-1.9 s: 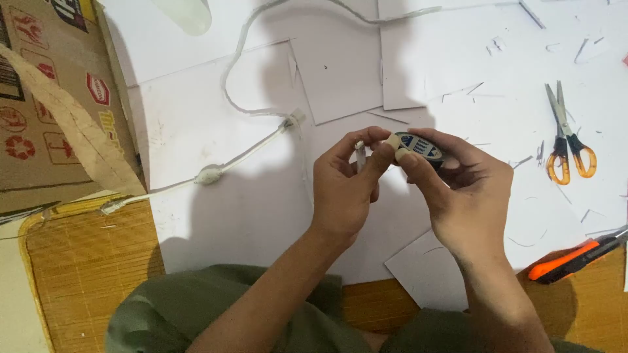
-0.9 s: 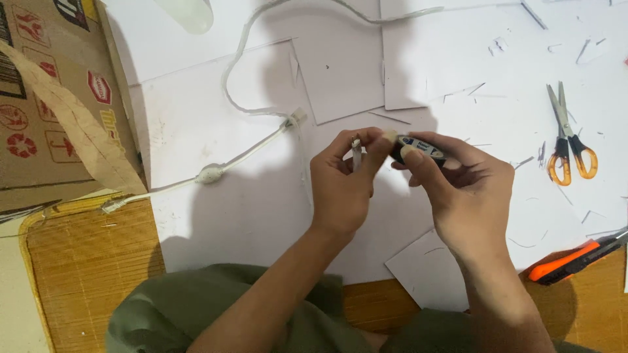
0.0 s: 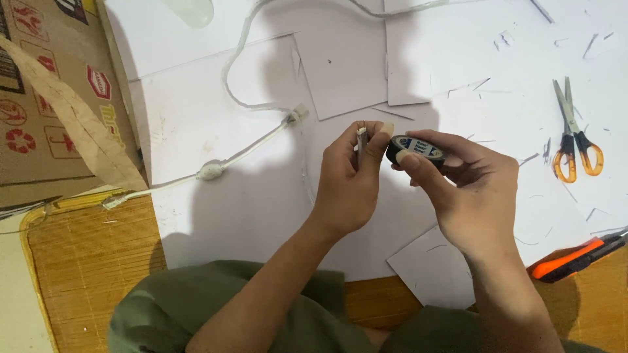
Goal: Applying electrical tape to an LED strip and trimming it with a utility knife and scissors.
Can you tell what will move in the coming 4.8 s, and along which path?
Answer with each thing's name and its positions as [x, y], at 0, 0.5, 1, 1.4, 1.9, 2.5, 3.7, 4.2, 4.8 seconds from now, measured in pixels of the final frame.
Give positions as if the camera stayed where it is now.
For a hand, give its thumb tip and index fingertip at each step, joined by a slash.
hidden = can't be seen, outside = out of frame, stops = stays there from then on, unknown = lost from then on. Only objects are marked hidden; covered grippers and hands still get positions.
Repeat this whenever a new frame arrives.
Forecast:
black electrical tape roll: [416, 152] [420, 150] [422, 147] [422, 151] [419, 154] [426, 151] [422, 161] [449, 158] [433, 157]
white LED strip with pin connector: [362, 143] [364, 157] [359, 152] [362, 143] [364, 146] [359, 157] [380, 150] [396, 151] [388, 149]
left hand: [387, 135]/[394, 144] [392, 138]/[402, 122] [389, 137]/[393, 137] [388, 133]/[394, 132] [387, 136]/[395, 136] [395, 138]/[398, 131] [396, 154]/[398, 148] [411, 154]/[408, 151] [405, 149]/[405, 154]
right hand: [405, 161]/[412, 136] [408, 158]/[415, 132] [408, 153]/[417, 131] [414, 157]/[415, 136] [404, 162]/[415, 135] [417, 153]/[422, 133] [429, 151]/[417, 157] [445, 154]/[440, 151] [442, 145]/[429, 160]

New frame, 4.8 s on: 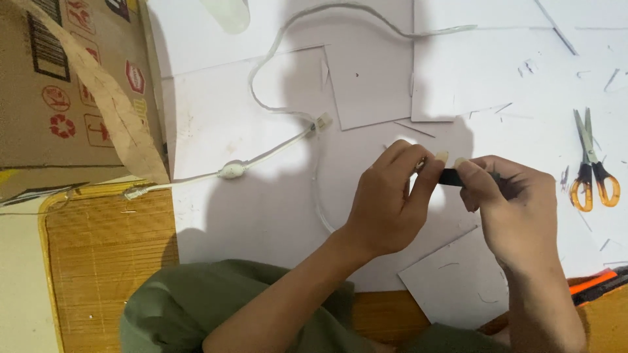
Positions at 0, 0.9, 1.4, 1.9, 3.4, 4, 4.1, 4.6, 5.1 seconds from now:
black electrical tape roll: [459, 177] [455, 178] [475, 172] [441, 172] [514, 165] hidden hidden hidden hidden
white LED strip with pin connector: [419, 167] [416, 171] [410, 162] [405, 167] [399, 186] outside hidden hidden hidden
left hand: [437, 167]/[436, 172] [430, 170]/[427, 172] [435, 166]/[412, 176] [420, 165]/[420, 176] [407, 137]/[433, 124] outside unknown
right hand: [469, 166]/[454, 180] [460, 164]/[451, 184] [455, 164]/[467, 168] [448, 158]/[435, 184] [563, 166]/[500, 151] unknown

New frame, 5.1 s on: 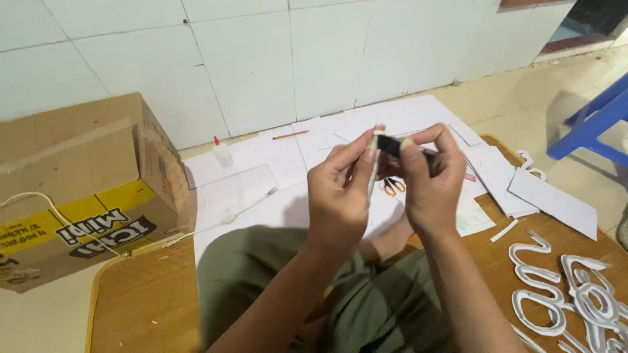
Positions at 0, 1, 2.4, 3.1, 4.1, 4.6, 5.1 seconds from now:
black electrical tape roll: [402, 150] [401, 100] [386, 132] [389, 136] [370, 127] [345, 116] [362, 126]
white LED strip with pin connector: [373, 176] [377, 116] [363, 143] [365, 131] [356, 146] [347, 146] [367, 157]
left hand: [377, 148]/[376, 121] [380, 100]/[386, 87] [364, 126]/[371, 120] [371, 138]/[366, 128] [347, 119]/[363, 113] [346, 127]/[340, 116] [355, 130]/[355, 121]
right hand: [410, 140]/[407, 141] [409, 94]/[403, 106] [389, 127]/[384, 135] [389, 134]/[378, 131] [388, 122]/[365, 123] [352, 142]/[357, 126] [366, 138]/[363, 159]

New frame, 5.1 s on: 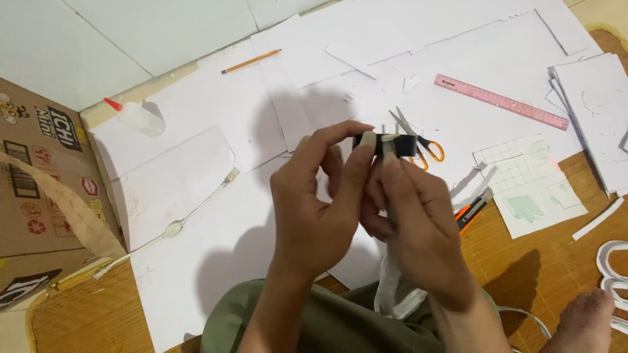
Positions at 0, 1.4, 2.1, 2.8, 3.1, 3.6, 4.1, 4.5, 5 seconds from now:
black electrical tape roll: [384, 144] [356, 159] [366, 166] [373, 175] [376, 172] [406, 184] [453, 212] [507, 245] [331, 252]
white LED strip with pin connector: [391, 206] [420, 142] [416, 203] [415, 150] [415, 147] [462, 235] outside [586, 138] [376, 278]
left hand: [370, 155]/[370, 132] [353, 173]/[355, 172] [373, 197]/[370, 190] [373, 210]/[371, 203] [371, 195]/[374, 194] [387, 196]/[402, 198] unknown
right hand: [390, 165]/[382, 209] [419, 154]/[405, 194] [437, 148]/[411, 186] [420, 172]/[408, 175] [419, 163]/[405, 163] [451, 160]/[411, 177] outside [535, 159]/[532, 156] [378, 203]/[376, 220]

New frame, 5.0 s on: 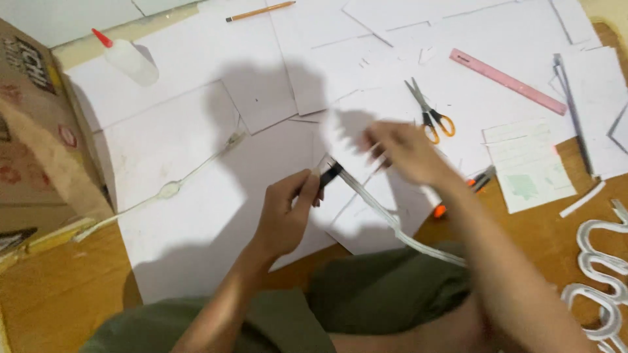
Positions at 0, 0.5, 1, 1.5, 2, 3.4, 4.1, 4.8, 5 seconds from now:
black electrical tape roll: [325, 177] [299, 139] [298, 142] [281, 158] [274, 159] [270, 163] [274, 162] [271, 148] [278, 156]
white LED strip with pin connector: [373, 203] [348, 144] [349, 156] [321, 153] [311, 148] [307, 136] [309, 125] [309, 130] [319, 134]
orange-handled scissors: [430, 114] [427, 94] [439, 87] [376, 182] [360, 171] [353, 157] [358, 151] [364, 101] [319, 126]
left hand: [312, 173]/[321, 203] [300, 144]/[309, 150] [307, 156]/[306, 154] [300, 160]/[282, 168] [296, 163]/[270, 175] [292, 172]/[281, 146] [292, 172]/[277, 145] [297, 167]/[267, 124] [303, 176]/[278, 131]
right hand: [372, 127]/[366, 146] [437, 108]/[443, 99] [450, 101]/[460, 104] [382, 208]/[389, 213] [369, 189]/[370, 197] [372, 183]/[349, 164] [374, 174]/[358, 171] [352, 141]/[367, 125] [320, 155]/[321, 124]

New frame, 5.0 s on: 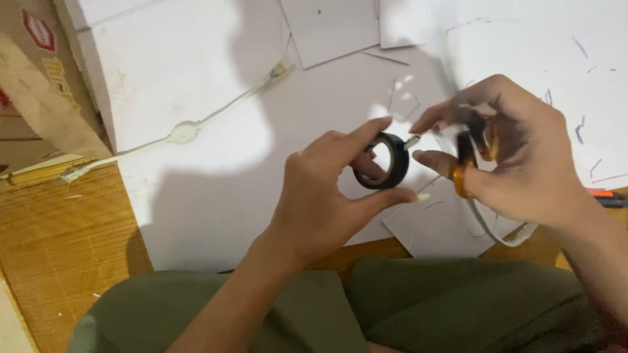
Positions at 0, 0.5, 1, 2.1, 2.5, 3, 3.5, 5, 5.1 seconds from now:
black electrical tape roll: [381, 161] [382, 165] [384, 162] [320, 159] [324, 157] [330, 162] [338, 175] [242, 154] [230, 146]
white LED strip with pin connector: [442, 135] [441, 141] [430, 112] [393, 138] [385, 129] [384, 133] [384, 142] [377, 151] [377, 151]
orange-handled scissors: [465, 132] [445, 124] [458, 108] [415, 182] [402, 166] [404, 164] [411, 169] [325, 192] [320, 197]
left hand: [412, 200]/[393, 123] [413, 205]/[398, 137] [413, 204]/[406, 135] [346, 172]/[325, 143] [355, 181]/[310, 104] [361, 200]/[337, 116] [371, 223]/[356, 128] [273, 163]/[255, 102] [258, 146]/[244, 102]
right hand: [430, 164]/[455, 123] [423, 165]/[415, 137] [419, 135]/[424, 124] [409, 224]/[391, 198] [388, 195]/[373, 179] [406, 208]/[381, 187] [413, 214]/[374, 183] [325, 213]/[329, 193] [320, 221]/[322, 195]

